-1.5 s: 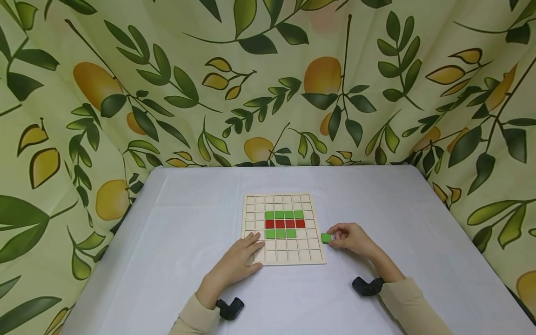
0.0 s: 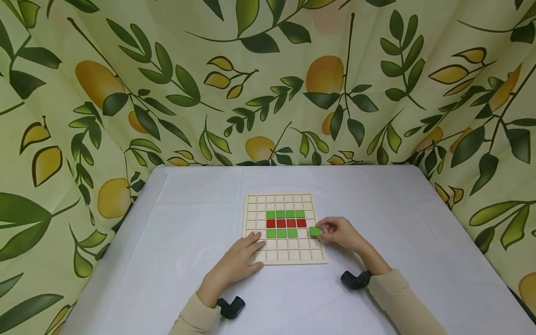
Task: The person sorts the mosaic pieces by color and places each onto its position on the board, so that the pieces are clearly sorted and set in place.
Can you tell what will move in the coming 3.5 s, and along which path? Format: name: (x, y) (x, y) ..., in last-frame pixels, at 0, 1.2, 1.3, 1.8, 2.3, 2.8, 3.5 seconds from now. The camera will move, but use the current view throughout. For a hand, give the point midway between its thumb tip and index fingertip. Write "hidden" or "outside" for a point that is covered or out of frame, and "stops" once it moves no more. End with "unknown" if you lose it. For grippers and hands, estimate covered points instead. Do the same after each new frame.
green square mosaic tile: (316, 232) (306, 232) stops
right hand: (322, 235) (312, 236) stops

